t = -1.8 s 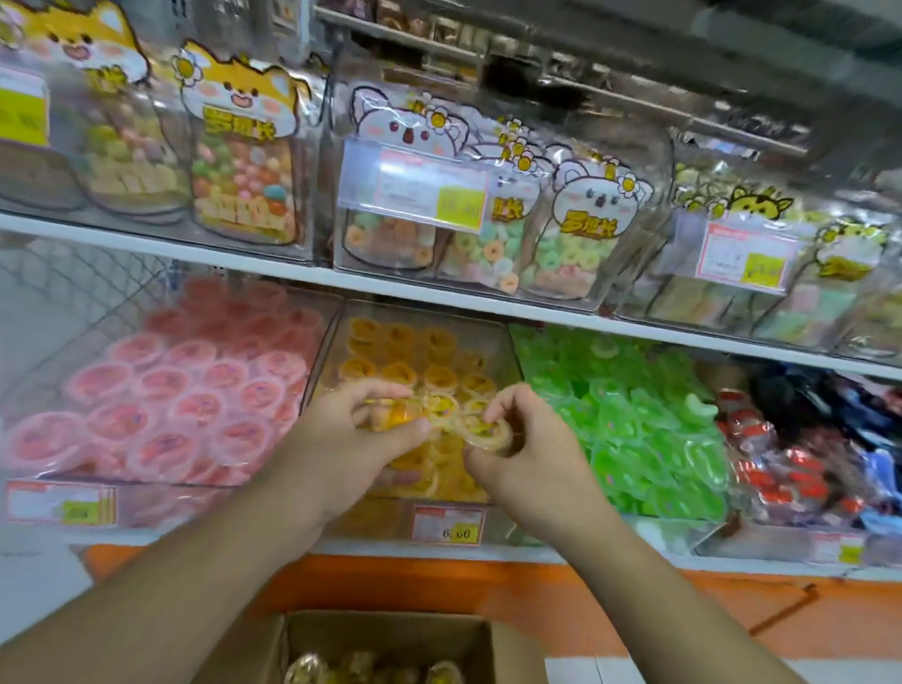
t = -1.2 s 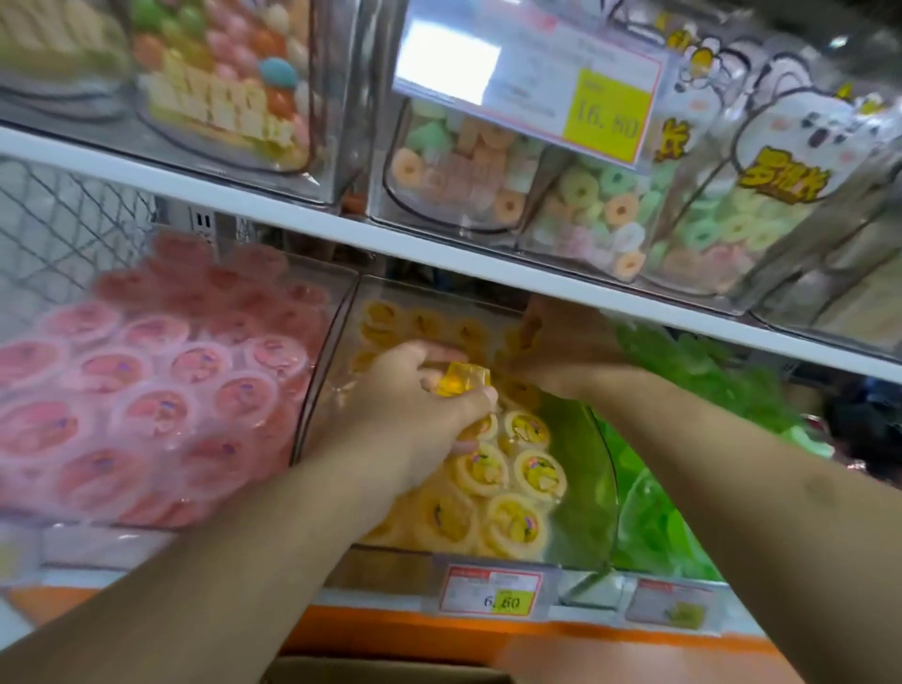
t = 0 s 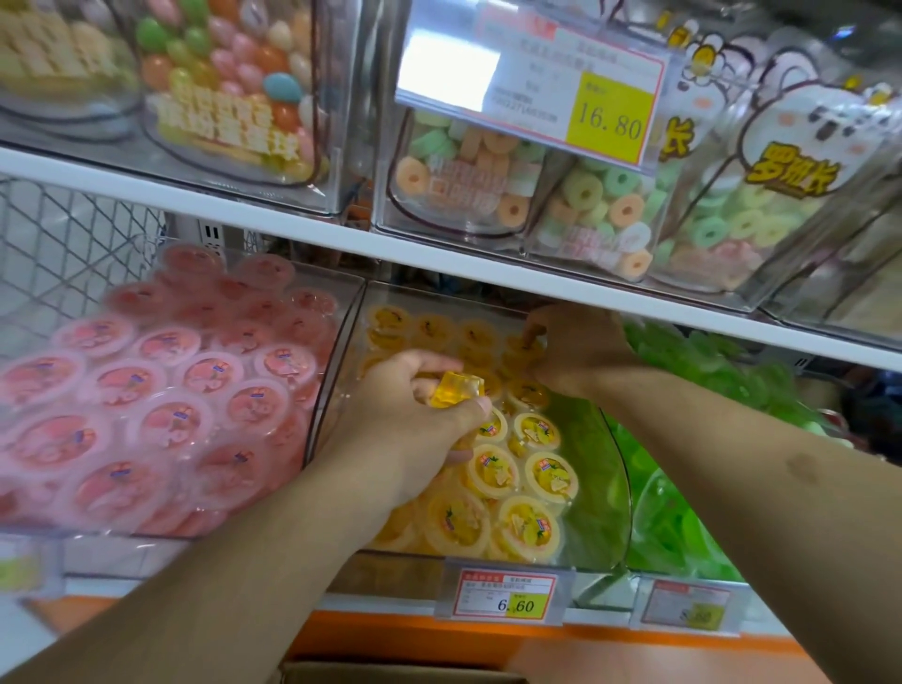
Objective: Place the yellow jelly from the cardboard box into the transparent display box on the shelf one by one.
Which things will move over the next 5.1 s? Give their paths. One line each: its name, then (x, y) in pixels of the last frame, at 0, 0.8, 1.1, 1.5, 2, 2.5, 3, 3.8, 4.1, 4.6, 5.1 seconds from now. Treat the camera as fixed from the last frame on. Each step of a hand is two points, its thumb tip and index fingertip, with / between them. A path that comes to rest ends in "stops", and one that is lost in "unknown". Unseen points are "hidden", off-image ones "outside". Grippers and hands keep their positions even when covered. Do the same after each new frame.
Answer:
yellow jelly cup: (457, 389) (466, 462) (492, 436) (509, 434) (439, 385) (408, 359) hidden hidden hidden hidden hidden
yellow jelly cup: hidden hidden (429, 479) (419, 455) (340, 385) (322, 375) (367, 390) (448, 373) (452, 362) (441, 366) (436, 365)
left hand: (489, 397)/(466, 361) (526, 530)/(488, 403) (530, 545)/(464, 410) (479, 491)/(474, 422) (384, 411)/(371, 374) (358, 395)/(347, 360) (404, 427)/(369, 351) (356, 407)/(363, 324) (370, 404)/(355, 316) (366, 416)/(365, 334) outside
right hand: (516, 367)/(527, 343) (473, 477)/(484, 447) (508, 448)/(511, 431) (493, 474)/(494, 404) (408, 396)/(446, 379) (376, 369)/(389, 356) (435, 388)/(416, 371) (430, 382)/(467, 370) (422, 375)/(443, 359) (429, 381)/(440, 350) outside/(451, 665)

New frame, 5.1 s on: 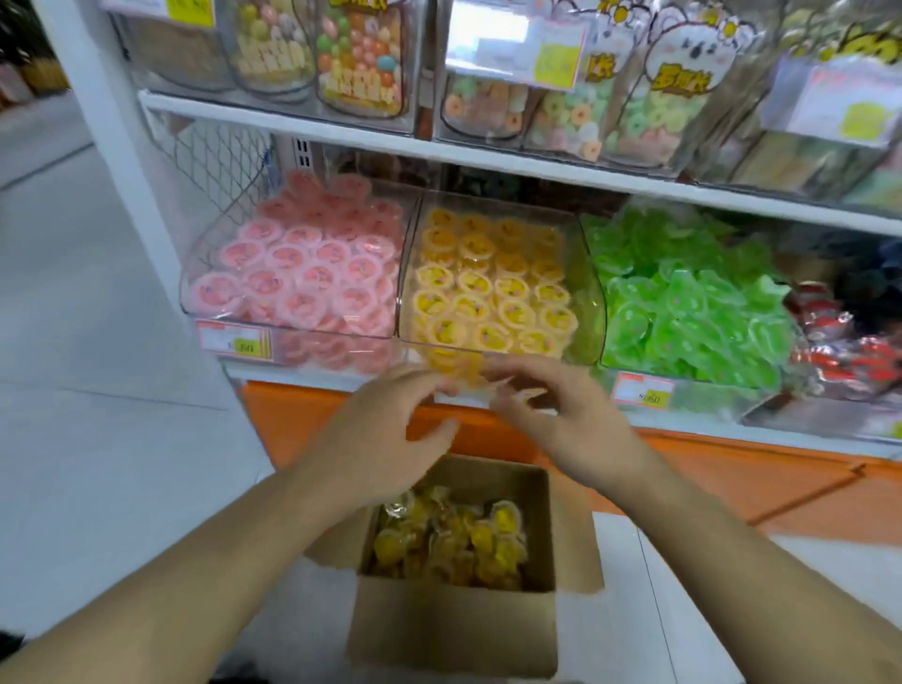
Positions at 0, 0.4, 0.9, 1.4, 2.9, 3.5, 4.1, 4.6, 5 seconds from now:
yellow jelly cup: hidden hidden hidden hidden (504, 356) (518, 307) (520, 284) (521, 247) (515, 247)
yellow jelly cup: hidden hidden hidden hidden (474, 392) (483, 323) (445, 266) (427, 248) (431, 249)
left hand: (459, 417)/(464, 385) (404, 528)/(383, 458) (393, 529)/(378, 458) (393, 531)/(379, 460) (473, 422)/(481, 357) (475, 325)/(501, 306) (465, 289)/(470, 254) (451, 267)/(455, 227) (456, 268)/(460, 228)
right hand: (495, 399)/(483, 376) (451, 537)/(444, 491) (386, 541)/(396, 474) (385, 547)/(384, 490) (470, 417)/(480, 358) (515, 322)/(501, 287) (502, 301)/(521, 268) (497, 259)/(516, 247) (511, 255)/(513, 234)

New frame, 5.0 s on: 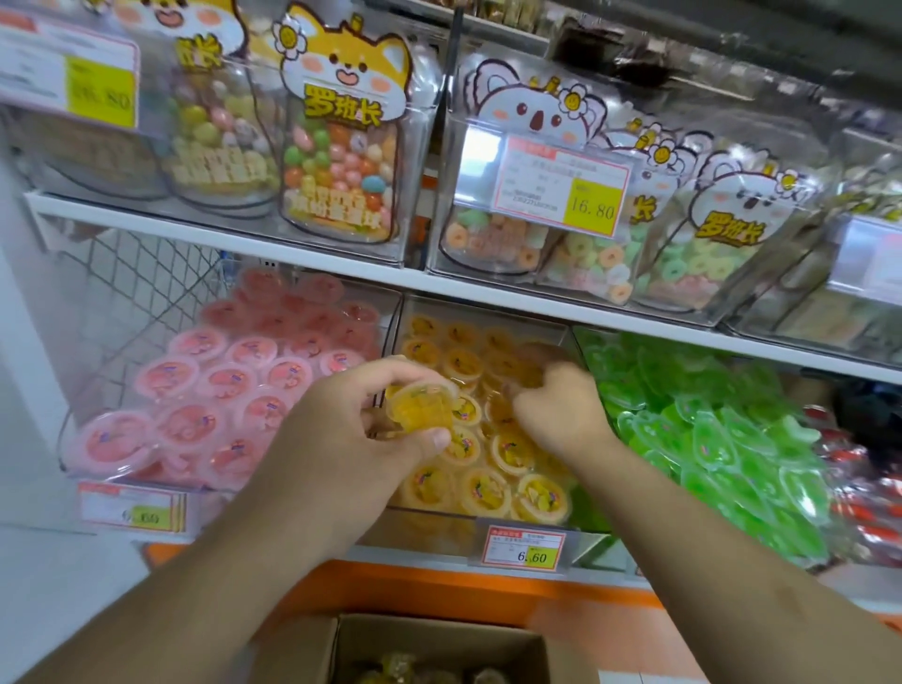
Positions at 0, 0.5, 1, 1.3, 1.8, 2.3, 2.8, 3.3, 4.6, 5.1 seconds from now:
yellow jelly cup: hidden (472, 465) (492, 444) (542, 390) (548, 374) (546, 375) (546, 375) (546, 375) (546, 375) hidden
yellow jelly cup: (420, 409) (514, 467) (590, 428) (637, 413) (658, 417) (641, 415) (474, 426) (420, 390) stops
left hand: (452, 431)/(462, 386) (542, 518)/(556, 456) (538, 475)/(490, 435) (580, 424)/(544, 401) (550, 400)/(559, 378) (559, 379)/(559, 369) (472, 424)/(468, 407) (395, 435)/(405, 368) outside/(333, 643) outside/(326, 653)
right hand: (507, 381)/(508, 354) (550, 458)/(525, 433) (629, 414)/(622, 434) (680, 400)/(666, 424) (699, 402)/(690, 432) (682, 402)/(677, 426) (468, 462)/(491, 434) (410, 405)/(432, 394) outside/(399, 680) outside

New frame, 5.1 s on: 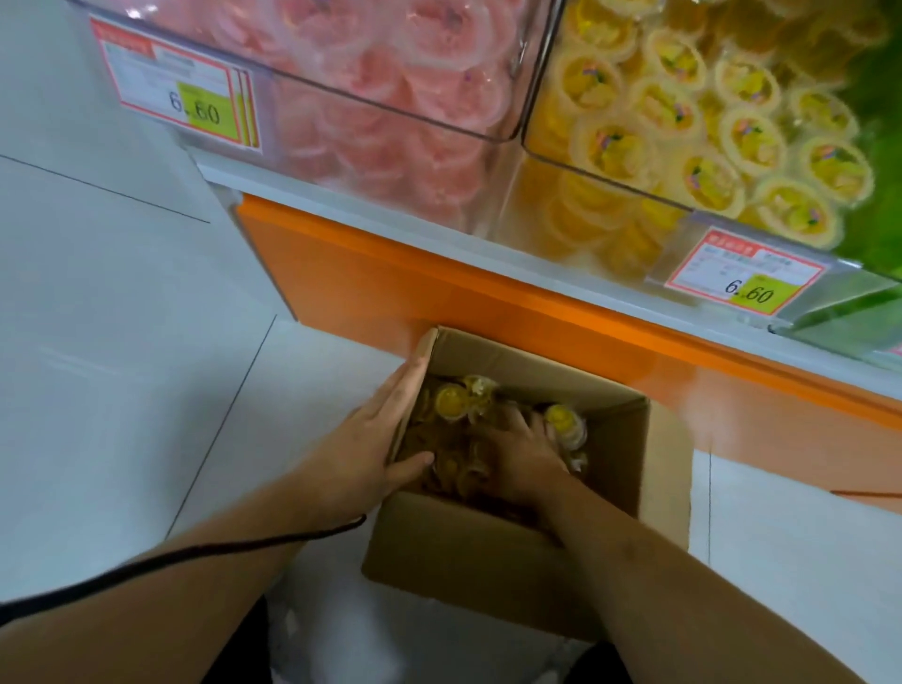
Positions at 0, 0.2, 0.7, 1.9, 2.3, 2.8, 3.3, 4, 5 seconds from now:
yellow jelly cup: hidden hidden hidden outside (844, 26) (708, 16) stops
yellow jelly cup: hidden hidden hidden (711, 189) outside outside outside (813, 46) (792, 50)
left hand: (437, 456)/(426, 352) (438, 455)/(428, 356) (439, 456)/(432, 358) (750, 139)/(721, 126) outside outside outside outside (776, 141)/(720, 126)
right hand: (470, 477)/(468, 418) (474, 475)/(475, 420) (488, 470)/(484, 433) outside (846, 41)/outside (713, 25)/outside (812, 75)/outside (784, 73)/(880, 4) (872, 113)/outside

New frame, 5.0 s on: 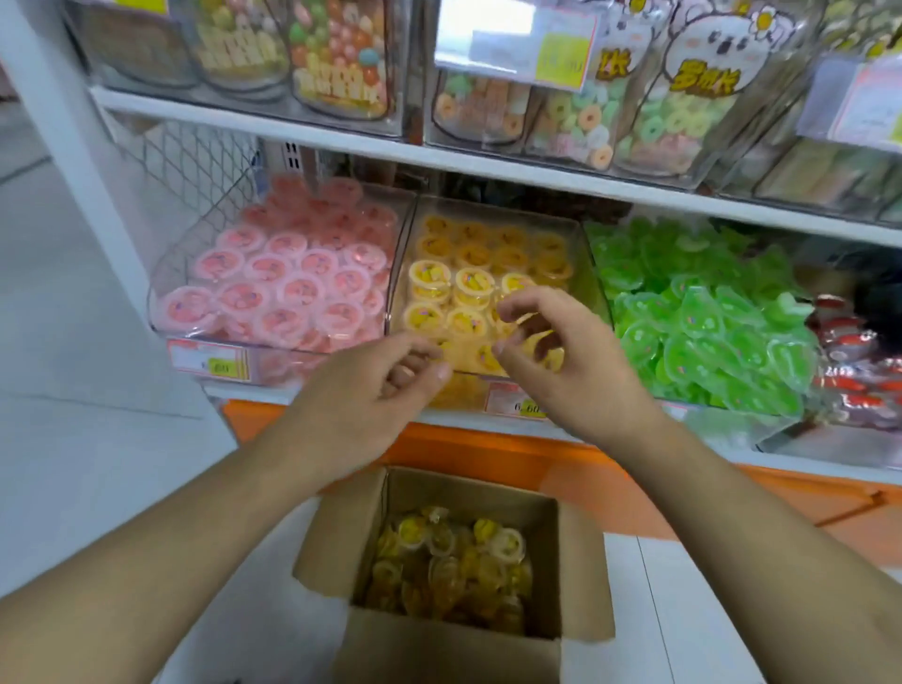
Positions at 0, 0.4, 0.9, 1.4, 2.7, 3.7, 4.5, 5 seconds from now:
yellow jelly cup: hidden hidden hidden hidden (414, 587) (500, 360) (565, 290) (566, 297)
yellow jelly cup: hidden hidden hidden hidden (441, 561) (552, 342) (656, 303) (652, 307)
left hand: (448, 368)/(447, 356) (374, 520)/(370, 484) (378, 516)/(379, 484) (377, 520)/(373, 486) (381, 516)/(376, 486) (524, 389)/(511, 348) (591, 309)/(572, 262) (575, 310)/(567, 280)
right hand: (497, 345)/(500, 317) (449, 550)/(439, 508) (441, 596)/(431, 544) (432, 619)/(425, 551) (434, 585)/(424, 551) (542, 350)/(555, 328) (647, 299)/(668, 301) (641, 303)/(662, 305)

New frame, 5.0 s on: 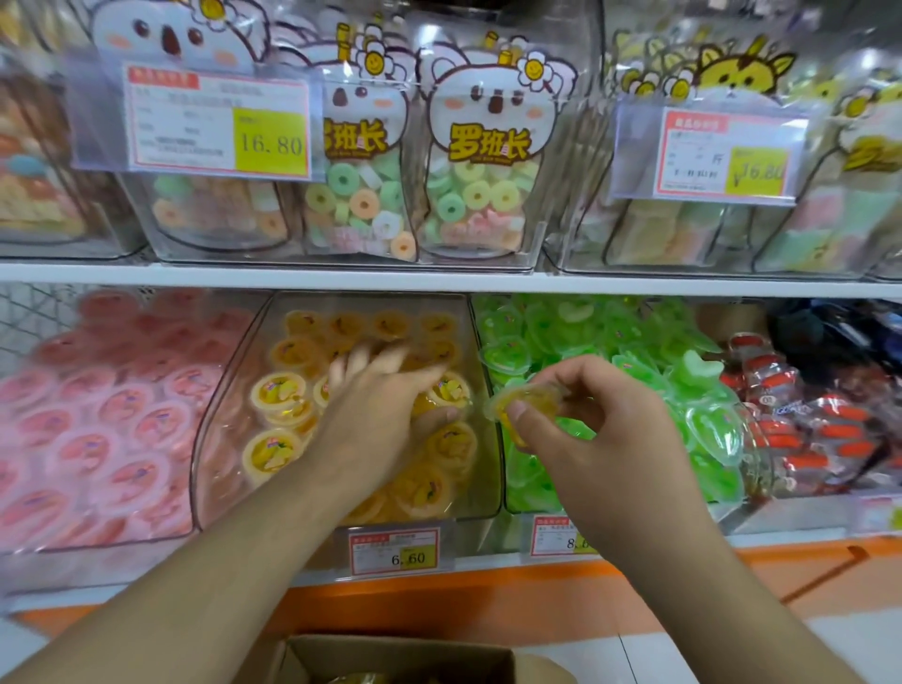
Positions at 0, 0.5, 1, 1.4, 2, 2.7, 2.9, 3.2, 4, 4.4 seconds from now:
yellow jelly cup: (526, 409) (521, 411) (514, 413) (497, 407) (440, 425) (444, 438) (438, 434) (443, 431) stops
left hand: (460, 408)/(450, 368) (432, 407)/(426, 373) (401, 412)/(398, 385) (417, 385)/(419, 390) (472, 447)/(438, 404) (467, 460)/(462, 420) (454, 454)/(453, 423) (453, 450)/(457, 423) (315, 618)/(337, 621) outside
right hand: (512, 406)/(537, 405) (507, 407)/(532, 409) (499, 411)/(523, 409) (476, 425)/(493, 398) (483, 438)/(488, 373) (516, 436)/(507, 396) (513, 431)/(506, 396) (511, 432)/(503, 403) (434, 584)/(408, 573) outside

